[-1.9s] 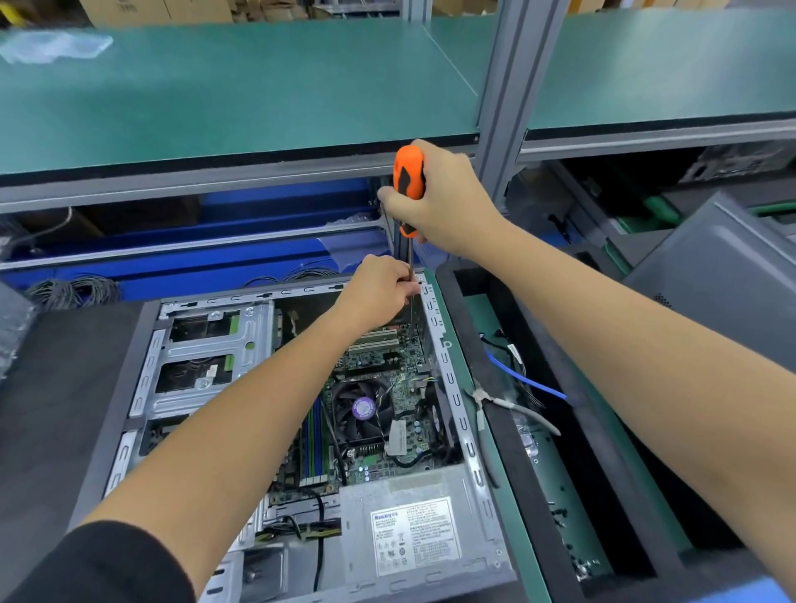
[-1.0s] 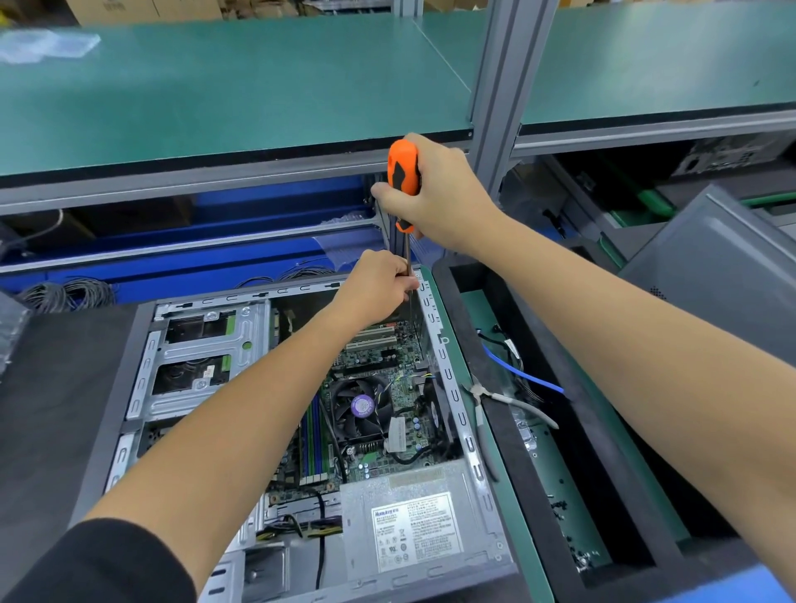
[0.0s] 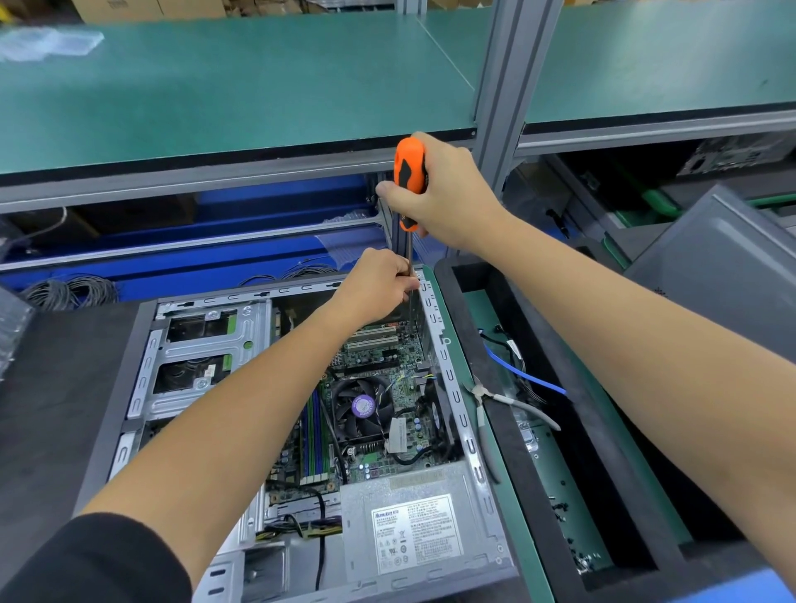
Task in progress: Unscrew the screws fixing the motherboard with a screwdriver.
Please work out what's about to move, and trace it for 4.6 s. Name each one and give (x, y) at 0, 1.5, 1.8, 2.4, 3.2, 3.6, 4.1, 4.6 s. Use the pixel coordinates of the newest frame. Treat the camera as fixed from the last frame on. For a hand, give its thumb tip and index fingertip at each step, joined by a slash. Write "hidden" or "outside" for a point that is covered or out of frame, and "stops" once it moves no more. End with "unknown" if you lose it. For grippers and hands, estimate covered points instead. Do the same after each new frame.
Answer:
left hand: (412, 276)/(408, 288) (414, 279)/(408, 288) (412, 278)/(408, 288) (412, 275)/(408, 286) (415, 277)/(399, 290) (418, 272)/(392, 294) (421, 271)/(405, 282) (417, 256)/(403, 274)
right hand: (378, 177)/(410, 174) (370, 186)/(398, 177) (373, 184)/(401, 177) (374, 179)/(405, 172) (370, 175)/(412, 184) (380, 177)/(388, 181) (398, 186)/(398, 186) (385, 170)/(414, 168)

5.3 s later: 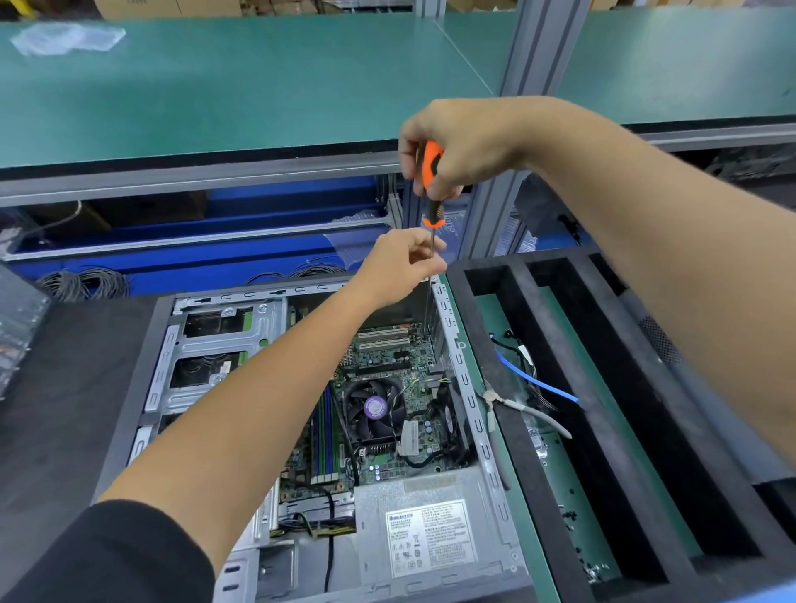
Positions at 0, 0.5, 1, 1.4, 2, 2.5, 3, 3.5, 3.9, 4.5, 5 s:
left hand: (442, 263)/(439, 261) (441, 261)/(420, 267) (428, 260)/(437, 264) (436, 257)/(416, 265) (439, 259)/(413, 266) (433, 266)/(433, 275) (439, 272)/(434, 273) (444, 269)/(415, 281) (447, 265)/(416, 276) (443, 266)/(422, 277) (444, 266)/(425, 277)
right hand: (432, 189)/(413, 176) (397, 180)/(420, 164) (407, 190)/(414, 163) (423, 192)/(413, 167) (406, 200)/(414, 156) (410, 184)/(414, 167) (423, 193)/(417, 178) (403, 182)/(410, 161) (393, 171)/(409, 145) (402, 170)/(411, 151) (405, 168)/(414, 149)

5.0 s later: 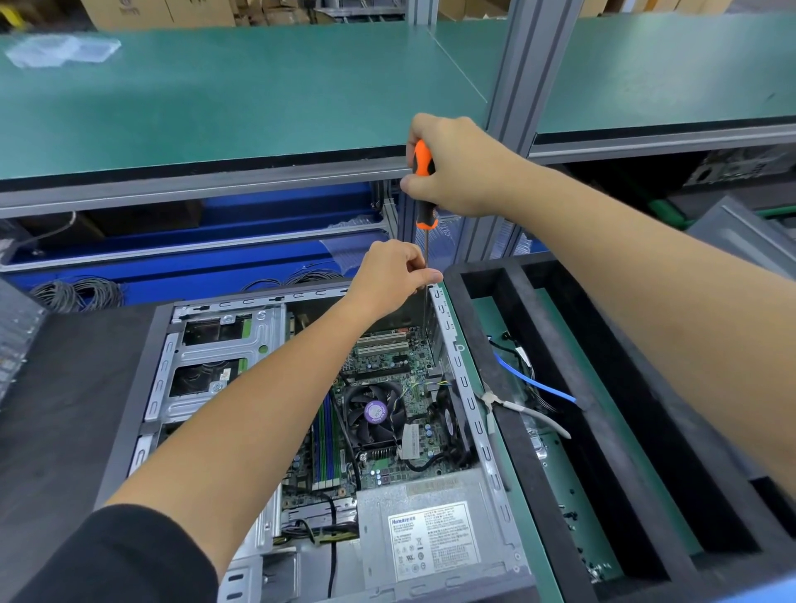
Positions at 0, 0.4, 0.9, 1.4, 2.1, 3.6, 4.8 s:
orange and black long screwdriver: (425, 210) (427, 211) (427, 202) (439, 175) (465, 173) (669, 213) (401, 180)
left hand: (441, 270)/(423, 281) (441, 271)/(421, 283) (440, 269)/(419, 279) (388, 350)/(382, 325) (385, 372)/(377, 373) (637, 446)/(625, 444) (423, 335)/(409, 340)
right hand: (402, 175)/(410, 156) (404, 175)/(412, 158) (403, 160)/(412, 144) (424, 119)/(436, 103) (465, 117)/(480, 103) (681, 190)/(701, 197) (380, 160)/(399, 126)

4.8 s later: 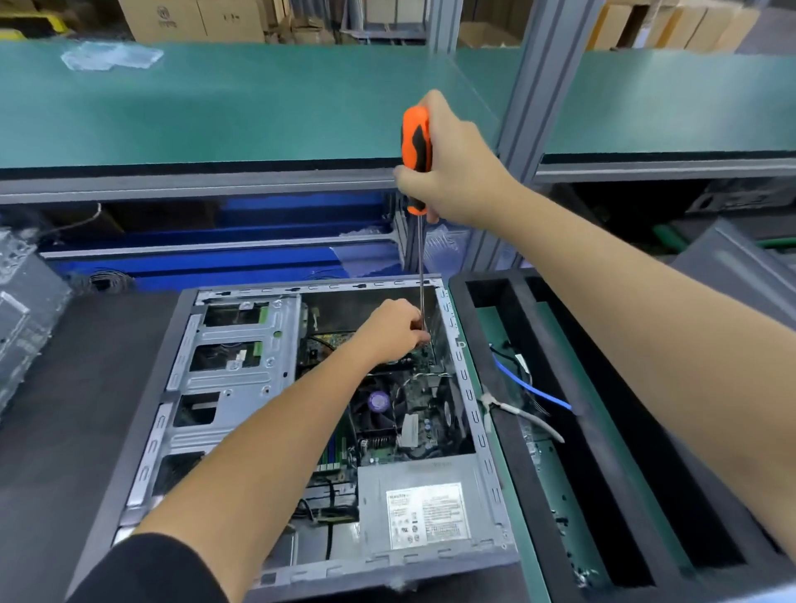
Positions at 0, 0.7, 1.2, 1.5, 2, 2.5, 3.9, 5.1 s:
orange and black long screwdriver: (417, 184) (426, 218) (441, 219) (434, 226) (446, 232) (446, 230) (447, 230) (449, 239)
left hand: (427, 332)/(414, 336) (428, 332)/(418, 333) (433, 331)/(425, 330) (433, 335)/(420, 338) (435, 336)/(428, 336) (431, 331)/(426, 334) (435, 332)/(429, 331) (423, 356)/(425, 351)
right hand: (400, 163)/(419, 134) (408, 206)/(423, 179) (421, 204)/(440, 178) (406, 191)/(431, 184) (425, 195)/(437, 194) (424, 189)/(437, 185) (422, 192)/(435, 184) (432, 211)/(447, 214)

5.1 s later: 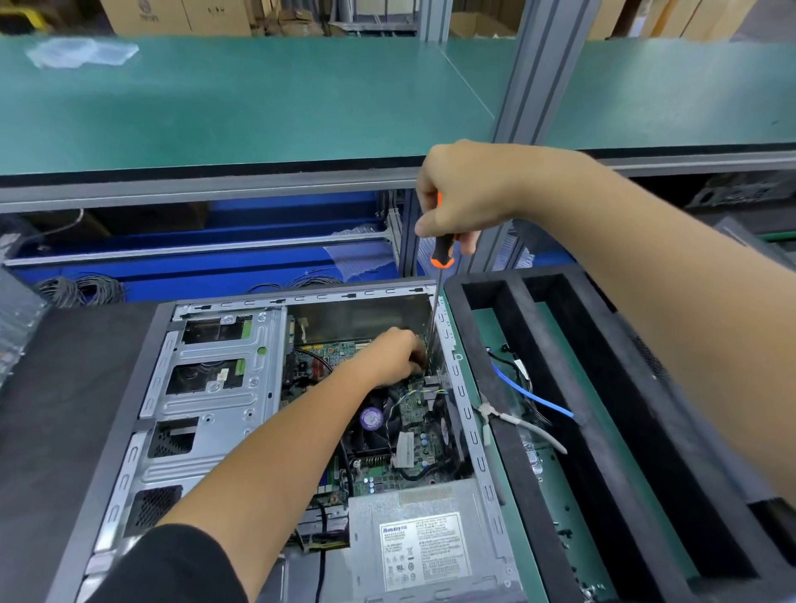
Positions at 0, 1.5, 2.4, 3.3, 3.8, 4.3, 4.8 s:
left hand: (418, 367)/(421, 361) (426, 369)/(420, 359) (423, 369)/(415, 361) (437, 290)/(444, 265) (460, 266)/(463, 270) (457, 256)/(455, 251) (436, 300)/(454, 309)
right hand: (424, 219)/(440, 221) (419, 236)/(436, 219) (423, 234)/(440, 220) (427, 232)/(424, 240) (414, 194)/(462, 213) (405, 213)/(440, 215) (448, 242)/(432, 246)

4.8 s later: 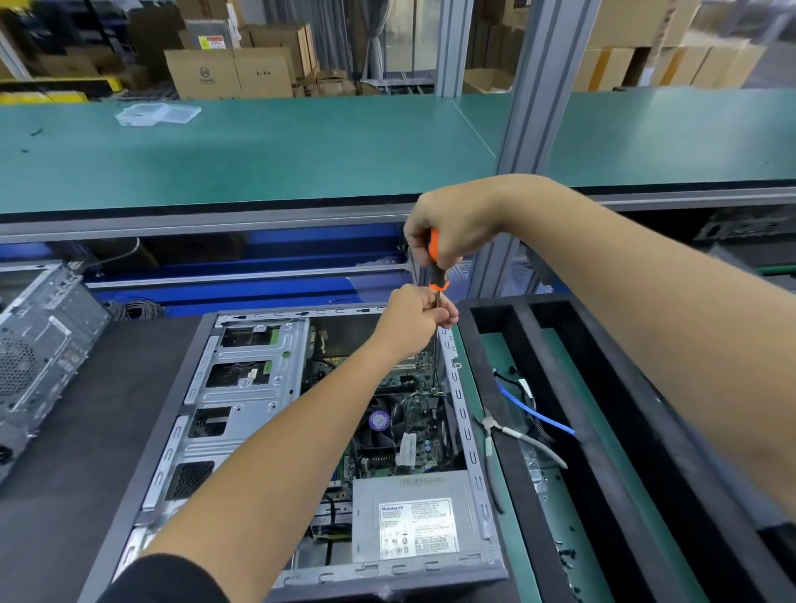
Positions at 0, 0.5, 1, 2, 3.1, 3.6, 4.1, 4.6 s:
orange and black long screwdriver: (437, 270) (444, 266) (437, 268) (438, 265) (440, 266) (446, 254) (440, 240) (440, 197)
left hand: (437, 313)/(452, 320) (457, 313)/(445, 316) (440, 322)/(448, 318) (446, 320)/(432, 326) (455, 325)/(425, 323) (410, 370)/(416, 365) (420, 383)/(414, 375) (399, 360)/(403, 368)
right hand: (442, 260)/(429, 262) (411, 240)/(436, 242) (435, 260)/(422, 254) (414, 243)/(417, 235) (414, 252)/(429, 237) (438, 237)/(439, 230) (433, 215)/(435, 207) (420, 168)/(449, 148)

